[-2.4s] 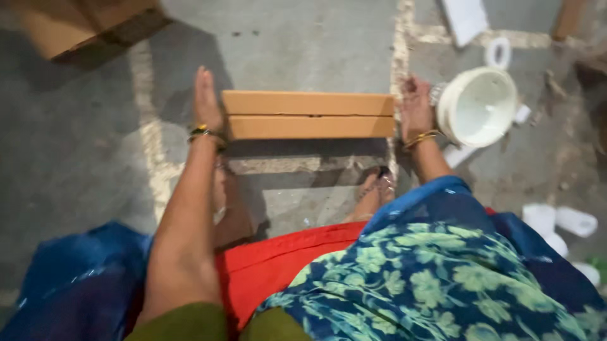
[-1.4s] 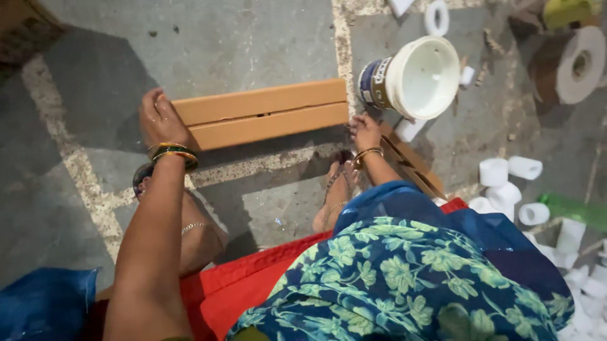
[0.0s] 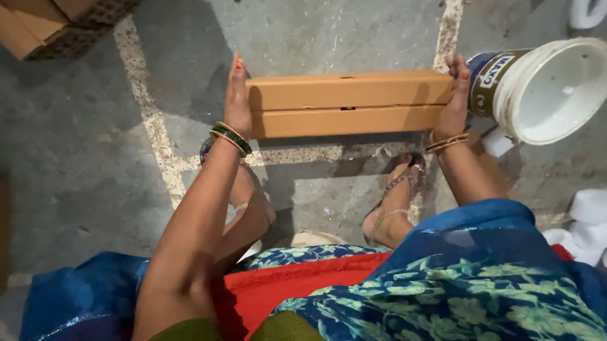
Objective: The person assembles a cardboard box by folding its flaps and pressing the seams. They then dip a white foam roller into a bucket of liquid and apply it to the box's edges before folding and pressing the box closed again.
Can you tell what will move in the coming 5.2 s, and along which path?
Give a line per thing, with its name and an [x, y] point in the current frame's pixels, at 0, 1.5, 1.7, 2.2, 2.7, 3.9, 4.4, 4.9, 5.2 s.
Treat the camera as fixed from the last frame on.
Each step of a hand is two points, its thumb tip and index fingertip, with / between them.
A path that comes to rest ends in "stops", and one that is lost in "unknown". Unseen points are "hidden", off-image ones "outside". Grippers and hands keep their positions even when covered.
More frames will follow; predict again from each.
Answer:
long cardboard box with centre seam: [347, 105] [343, 102] [340, 99] [334, 114] [336, 110] [326, 113] [326, 98] [358, 112] [357, 101]
left hand: [238, 67]/[235, 55] [243, 72]/[247, 60] [237, 73]/[241, 62] [283, 141]/[244, 69] [280, 131]/[287, 82] [310, 133]/[328, 86] [224, 116]/[227, 102] [143, 148]/[135, 147] [193, 154]/[188, 138]
right hand: [468, 74]/[458, 55] [444, 74]/[441, 68] [443, 73]/[440, 73] [398, 120]/[433, 69] [397, 142]/[400, 82] [341, 137]/[336, 81] [375, 112]/[403, 73] [275, 140]/[261, 103] [387, 154]/[383, 116]

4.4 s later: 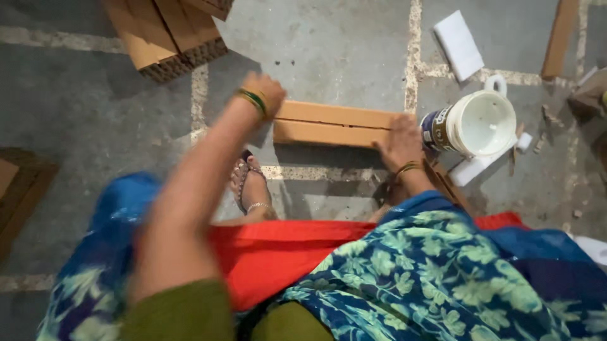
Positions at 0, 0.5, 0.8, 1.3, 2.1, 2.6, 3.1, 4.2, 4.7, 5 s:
long cardboard box with centre seam: [340, 127] [366, 142] [369, 135] [367, 126] [354, 125] [354, 128] [356, 125] [167, 149] [129, 15] outside
long cardboard box with centre seam: [211, 7] [211, 7] [211, 7] [211, 7] [211, 7] [211, 7] [211, 7] [211, 7] outside outside
left hand: [272, 107]/[275, 102] [221, 97]/[212, 98] [243, 123]/[243, 112] [242, 119]/[242, 109] [271, 148]/[285, 118] [274, 149]/[285, 119] [279, 140]/[297, 105] [96, 223]/[76, 178] [146, 57]/[85, 39] [192, 56]/[142, 23]
right hand: [374, 142]/[396, 117] [297, 145]/[296, 113] [382, 166]/[381, 135] [322, 154]/[319, 123] [303, 131]/[293, 107] [295, 124]/[285, 104] [300, 89]/[298, 69] outside [270, 15]/[268, 17] [255, 38]/[257, 24]

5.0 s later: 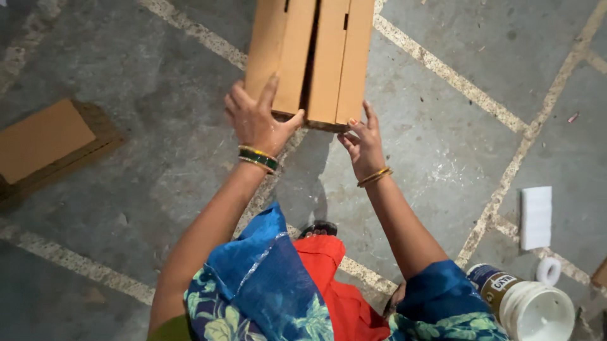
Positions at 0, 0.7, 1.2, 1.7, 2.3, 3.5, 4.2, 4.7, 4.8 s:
long cardboard box with centre seam: [282, 45] [286, 51] [286, 57] [282, 55] [291, 30] [301, 32] stops
long cardboard box with centre seam: [341, 57] [342, 59] [337, 59] [336, 56] [341, 36] [455, 114] stops
notched honeycomb cardboard block: [46, 150] [46, 150] [46, 150] [46, 150] [46, 150] [102, 124] [377, 215] stops
left hand: [299, 116]/[276, 75] [269, 63]/[260, 43] [266, 60]/[255, 41] [262, 60]/[251, 39] [259, 65]/[262, 53] [148, 142]/[141, 96] outside outside outside
right hand: [356, 124]/[360, 110] [352, 82]/[359, 55] [357, 63]/[360, 44] [355, 52]/[356, 32] [362, 85]/[350, 79] [440, 262]/[449, 266] outside outside outside

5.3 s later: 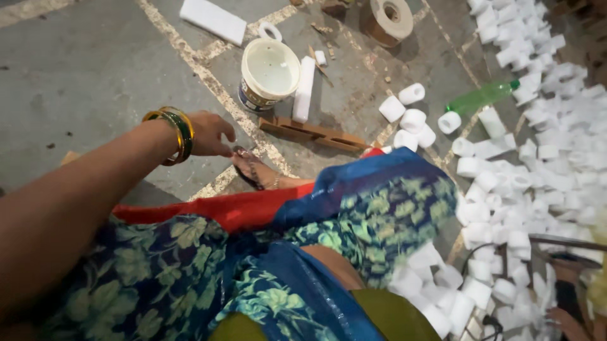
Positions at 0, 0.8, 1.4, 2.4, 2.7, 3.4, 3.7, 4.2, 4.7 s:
notched cardboard angle strip: [313, 133] [314, 134] [228, 127] [174, 159] [164, 153] [149, 136] [151, 133] [161, 129] [173, 116]
notched cardboard angle strip: [311, 139] [309, 137] [233, 122] [189, 170] [176, 197] [175, 144] [164, 143] stops
long white foam stick: [303, 90] [303, 90] [303, 90] [278, 139] [259, 120] [251, 106] [251, 117] [262, 88] [285, 48]
left hand: [231, 156]/[232, 141] [176, 225]/[179, 204] [245, 180]/[223, 150] [147, 136]/[160, 134] [182, 158]/[145, 147] [152, 133]/[144, 126] [135, 126]/[167, 126] [149, 117]/[172, 117] [165, 114]/[176, 112]
right hand: [410, 142]/[408, 136] [309, 151]/[315, 145] [244, 135]/[246, 129] [300, 143]/[285, 120] [285, 119]/[262, 98] [253, 107]/[229, 78] [253, 113]/[268, 67] [262, 90]/[262, 65] [265, 54]/[278, 27]

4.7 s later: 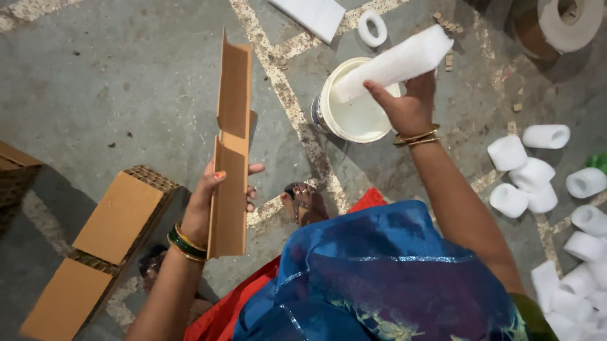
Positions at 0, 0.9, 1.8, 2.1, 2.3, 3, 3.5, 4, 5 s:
notched cardboard angle strip: [231, 147] [242, 140] [247, 146] [252, 146] [246, 146] [243, 149] [229, 143] [231, 150] [229, 151]
long white foam stick: [394, 64] [428, 86] [428, 90] [389, 77] [433, 93] [411, 70] [451, 53] [409, 82] [391, 78]
left hand: [224, 172]/[237, 149] [236, 177]/[245, 158] [241, 178]/[247, 153] [244, 178]/[250, 149] [241, 177]/[246, 150] [237, 176]/[247, 155] [229, 183]/[236, 163] stops
right hand: [368, 83]/[399, 51] [408, 106]/[423, 83] [403, 105]/[419, 83] [369, 97]/[382, 79] [404, 112]/[419, 94] [379, 89]/[402, 67] [419, 70]/[461, 42] [371, 98]/[394, 77] [374, 107]/[395, 66]

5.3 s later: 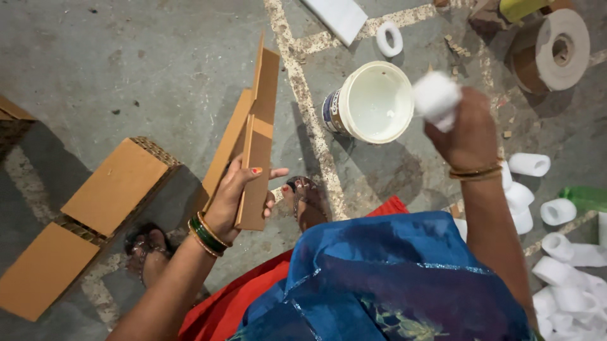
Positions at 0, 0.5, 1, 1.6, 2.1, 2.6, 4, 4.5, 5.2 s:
notched cardboard angle strip: [260, 133] [303, 130] [344, 139] [338, 138] [336, 138] [349, 144] [352, 152] [360, 153] [345, 147]
long white foam stick: [437, 99] [501, 110] [457, 114] [443, 134] [432, 156] [475, 120] [456, 96] [481, 97] [534, 89]
left hand: [255, 167]/[259, 151] [279, 173]/[313, 174] [299, 181]/[332, 188] [295, 175]/[329, 202] [296, 174]/[323, 218] [292, 187]/[316, 218] [316, 220]/[327, 165] [323, 218]/[337, 166] [295, 188]/[318, 187]
right hand: [427, 122]/[450, 88] [512, 113]/[501, 101] [426, 122]/[459, 104] [410, 140]/[441, 115] [400, 149]/[428, 128] [447, 105]/[482, 96] [380, 129]/[399, 110] [391, 128]/[424, 101] [491, 83]/[524, 81]

